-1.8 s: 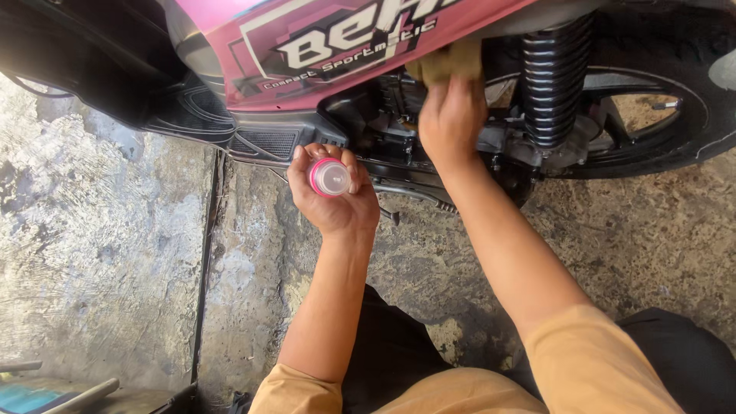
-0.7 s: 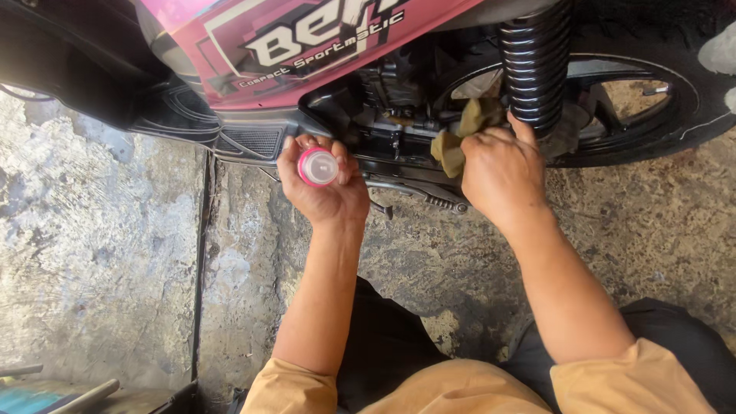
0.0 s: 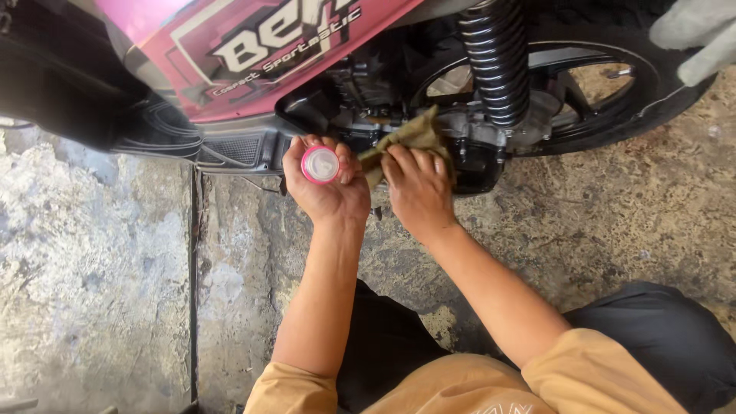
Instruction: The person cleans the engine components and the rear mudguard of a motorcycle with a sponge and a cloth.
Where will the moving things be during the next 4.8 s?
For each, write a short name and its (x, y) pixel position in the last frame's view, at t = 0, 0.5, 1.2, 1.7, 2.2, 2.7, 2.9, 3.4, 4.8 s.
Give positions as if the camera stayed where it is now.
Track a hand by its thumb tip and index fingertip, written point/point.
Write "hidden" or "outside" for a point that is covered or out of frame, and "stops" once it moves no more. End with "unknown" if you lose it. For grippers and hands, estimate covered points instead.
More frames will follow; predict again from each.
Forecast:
small clear bottle with pink ring: (321, 164) (327, 167) (374, 161) (378, 157) (383, 152) (405, 153) (402, 153) (441, 165) (681, 120)
dirty yellow sponge: (412, 140) (539, 129) (503, 108) outside (514, 101) (671, 109) (597, 109) (591, 99) (732, 16)
left hand: (292, 134)/(312, 144) (300, 135)/(322, 148) (351, 128)/(372, 142) (355, 125)/(374, 137) (363, 115)/(382, 134) (386, 112)/(405, 131) (386, 116)/(405, 134) (430, 122)/(443, 140) (668, 64)/(675, 83)
right hand: (393, 181)/(390, 159) (535, 141)/(534, 131) (491, 115)/(519, 94) (485, 21)/outside (500, 123)/(514, 96) (653, 118)/(651, 117) (638, 120)/(619, 104) (635, 105)/(620, 90) outside/(699, 31)

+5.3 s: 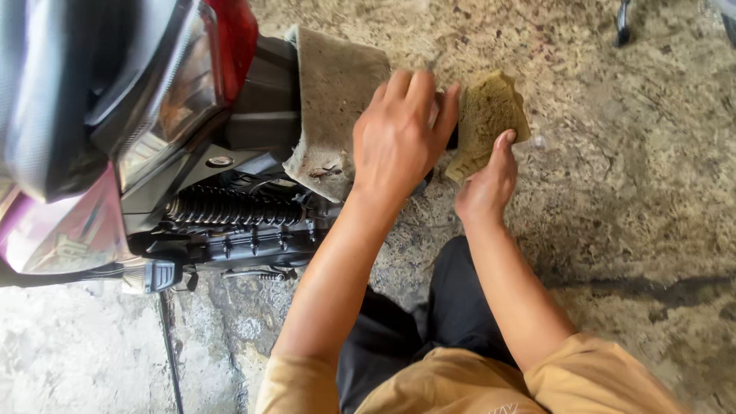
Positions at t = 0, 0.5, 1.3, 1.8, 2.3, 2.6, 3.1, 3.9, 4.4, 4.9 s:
small clear bottle with pink ring: hidden hidden (431, 26) (434, 15) (439, 10) (440, 2) (433, 4) (425, 24) (428, 44) (414, 45)
dirty yellow sponge: (488, 118) (505, 113) (445, 62) (433, 48) (465, 63) (455, 91) (449, 117) (475, 141) (506, 127) (433, 73)
left hand: (453, 87)/(424, 102) (474, 45)/(440, 64) outside/(409, 6) outside/(410, 7) outside outside outside outside/(394, 11) outside/(396, 27) (393, 6)/(377, 28)
right hand: (516, 133)/(492, 115) (516, 133)/(506, 113) (435, 108)/(423, 92) (429, 60)/(414, 50) (469, 95)/(459, 65) (449, 128)/(448, 98) (393, 163)/(393, 143) (479, 151)/(476, 134) (541, 108)/(531, 105) (450, 82)/(435, 58)

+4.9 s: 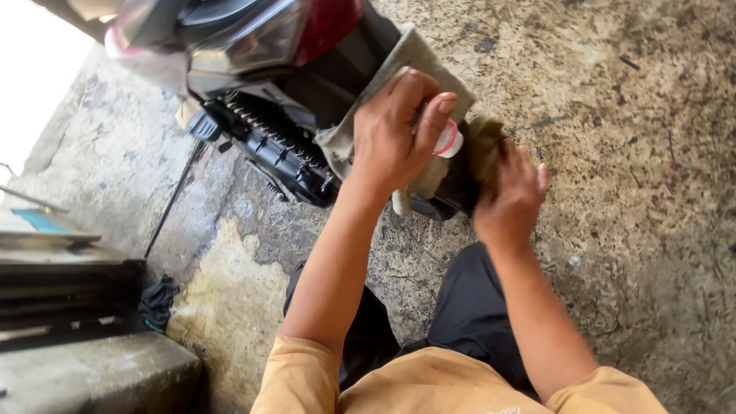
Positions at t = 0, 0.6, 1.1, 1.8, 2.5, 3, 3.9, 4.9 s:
small clear bottle with pink ring: (445, 138) (381, 157) (354, 171) (332, 175) (270, 292) (298, 292) (301, 273) (228, 367)
dirty yellow sponge: (485, 153) (512, 77) (351, 120) (333, 78) (416, 230) (460, 311) (363, 223) (271, 233)
left hand: (453, 96)/(433, 96) (331, 149)/(357, 136) (294, 179)/(335, 158) (290, 161)/(308, 177) (215, 305)/(238, 298) (245, 306)/(267, 293) (259, 273)/(281, 275) outside/(193, 396)
right hand: (490, 173)/(499, 143) (503, 118)/(497, 104) (386, 113)/(374, 98) (339, 71)/(329, 75) (337, 241)/(317, 250) (443, 301)/(417, 296) (369, 222)/(362, 205) (282, 200)/(269, 216)

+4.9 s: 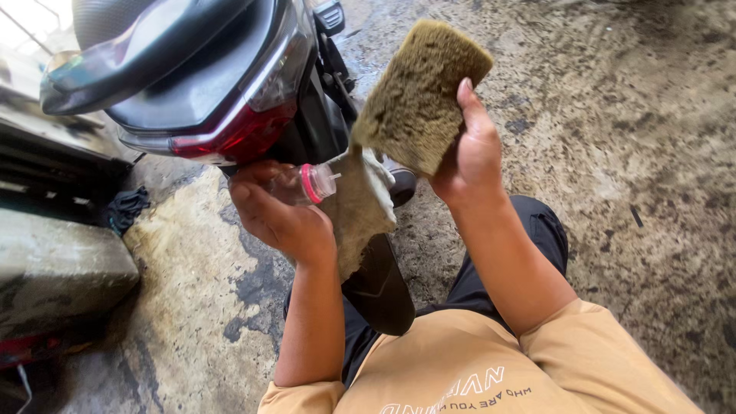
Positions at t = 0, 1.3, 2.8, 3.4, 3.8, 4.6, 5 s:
small clear bottle with pink ring: (304, 184) (325, 184) (308, 174) (284, 169) (276, 169) (322, 172) (295, 188)
dirty yellow sponge: (421, 99) outside (444, 15) (401, 105) (371, 247) (424, 176) (428, 106)
left hand: (238, 186)/(265, 179) (245, 198)/(296, 164) (239, 197)/(276, 161) (207, 200)/(248, 157) (201, 199)/(243, 156) (255, 202)/(289, 158) (224, 221)/(261, 178)
right hand: (466, 86)/(434, 77) (436, 17)/(412, 25) (436, 38)/(424, 22) (408, 129)/(379, 128) (372, 216)/(350, 216) (419, 181)/(414, 182) (440, 142)/(434, 131)

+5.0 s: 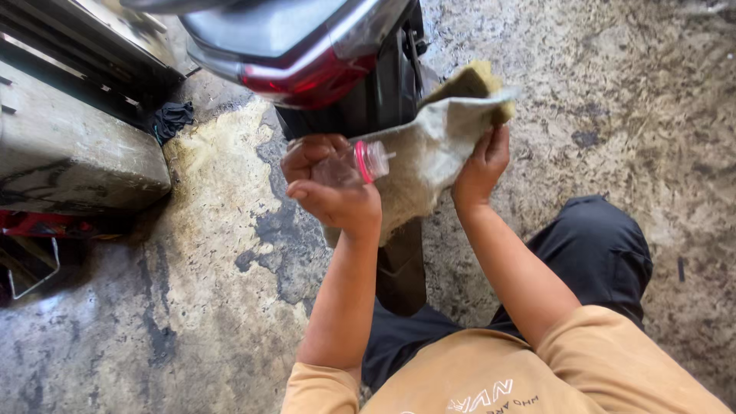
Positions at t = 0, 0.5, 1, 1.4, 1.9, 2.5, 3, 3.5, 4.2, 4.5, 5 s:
small clear bottle with pink ring: (353, 164) (339, 128) (314, 64) (318, 63) (314, 61) (302, 39) (314, 40) (432, 90) (410, 117) (404, 118) (422, 127)
dirty yellow sponge: (477, 87) (435, 77) (406, 70) hidden hidden hidden hidden hidden hidden (445, 103) (444, 111)
left hand: (288, 193)/(318, 153) (279, 152)/(311, 118) (258, 81)/(289, 51) (264, 81)/(297, 45) (257, 75)/(297, 42) (255, 50)/(289, 27) (259, 57)/(296, 31) (391, 91)/(416, 82) (387, 113)/(408, 108) (398, 112)/(404, 111) (411, 130)/(422, 126)
right hand: (486, 125)/(481, 114) (392, 112)/(379, 110) (396, 108)/(381, 109) (411, 93)/(401, 89) (421, 133)/(420, 130) (410, 101)/(414, 76) (424, 107)/(421, 99) (430, 123)/(430, 117) (426, 92)/(429, 90) (435, 84)/(436, 82) (429, 104)/(431, 105)

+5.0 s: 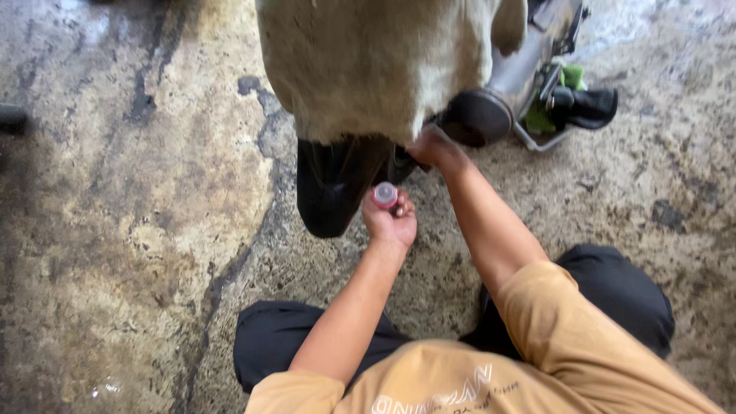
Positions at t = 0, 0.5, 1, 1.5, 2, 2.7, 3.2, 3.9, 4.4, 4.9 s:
small clear bottle with pink ring: (385, 195) (379, 196) (373, 193) (370, 192) (364, 198) (367, 221) (357, 222) (346, 217) (343, 223) (354, 210)
dirty yellow sponge: (414, 167) (410, 175) (420, 165) (402, 170) hidden hidden hidden hidden hidden (396, 152)
left hand: (371, 192)/(387, 195) (362, 182)/(377, 185) (359, 185)/(374, 189) (354, 177)/(368, 179) (354, 181)/(363, 180) (353, 214)/(364, 210) (344, 208)/(357, 204) (329, 207)/(344, 205) (332, 216)/(343, 206) (337, 204)/(350, 204)
right hand: (400, 157)/(402, 156) (406, 175)/(407, 164) (429, 170)/(432, 163) (401, 150)/(407, 149) (397, 160)/(396, 154) (381, 133)/(380, 116) (384, 152)/(385, 141) (378, 149)/(380, 144) (372, 168)/(366, 154) (392, 174)/(377, 158)

